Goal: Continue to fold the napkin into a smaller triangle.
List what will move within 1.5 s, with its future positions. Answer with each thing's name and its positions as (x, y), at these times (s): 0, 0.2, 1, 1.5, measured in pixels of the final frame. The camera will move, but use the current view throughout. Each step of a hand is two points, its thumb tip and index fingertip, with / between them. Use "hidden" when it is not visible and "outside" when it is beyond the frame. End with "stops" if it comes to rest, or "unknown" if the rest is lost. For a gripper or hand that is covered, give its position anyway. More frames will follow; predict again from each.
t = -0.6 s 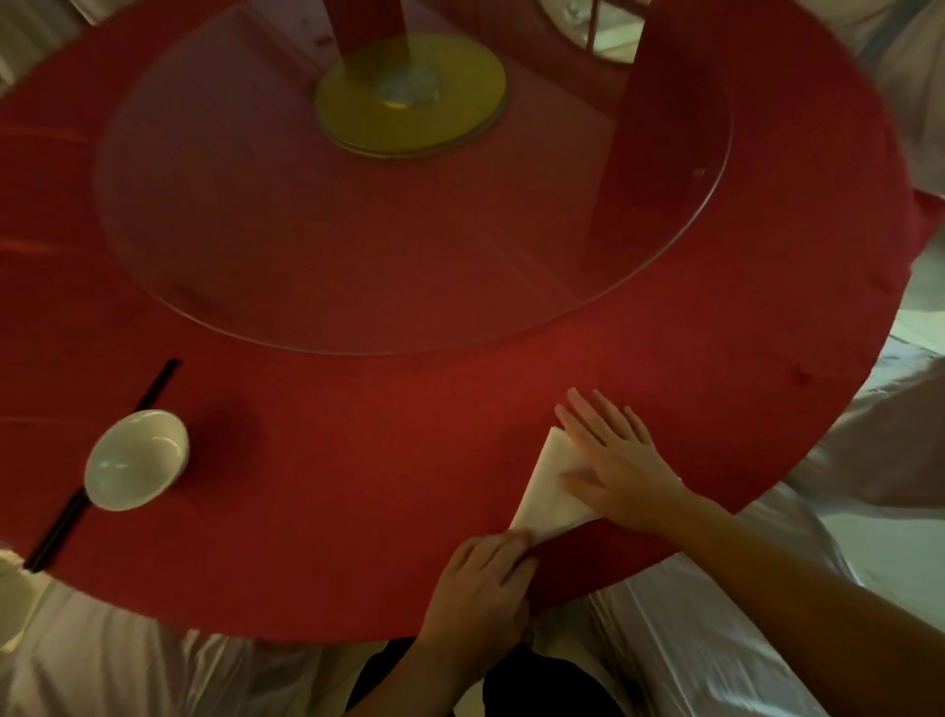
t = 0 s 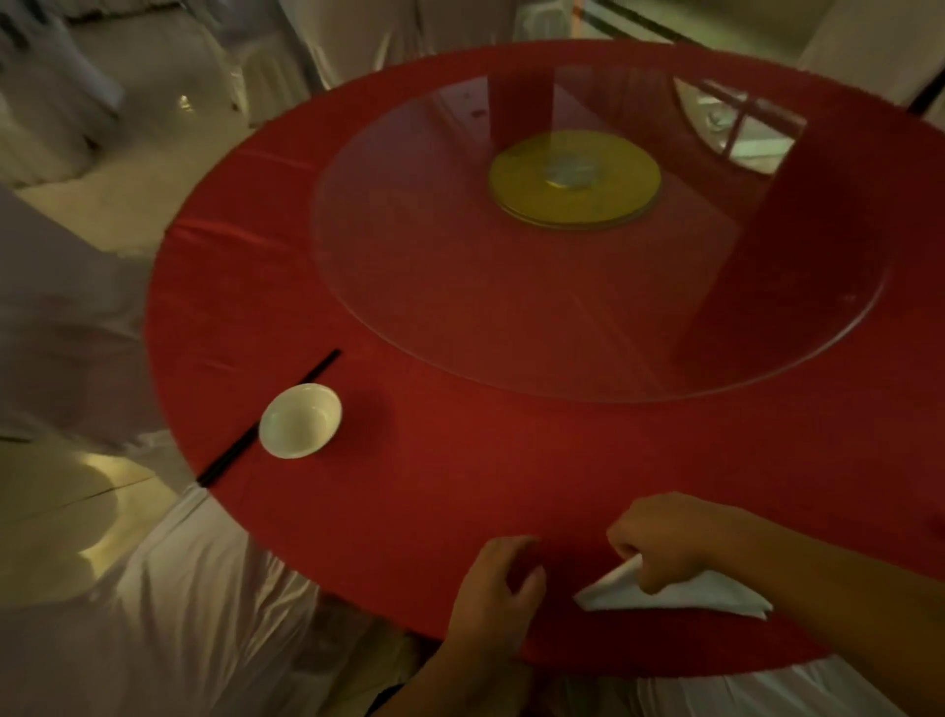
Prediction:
white folded napkin: (676, 591) (597, 586) (359, 472) (354, 471)
left hand: (539, 564)/(540, 541) (460, 495)/(495, 513) (306, 489)/(314, 490) (301, 501)/(302, 490)
right hand: (645, 578)/(637, 563) (572, 560)/(556, 553) (384, 449)/(392, 440) (406, 459)/(431, 439)

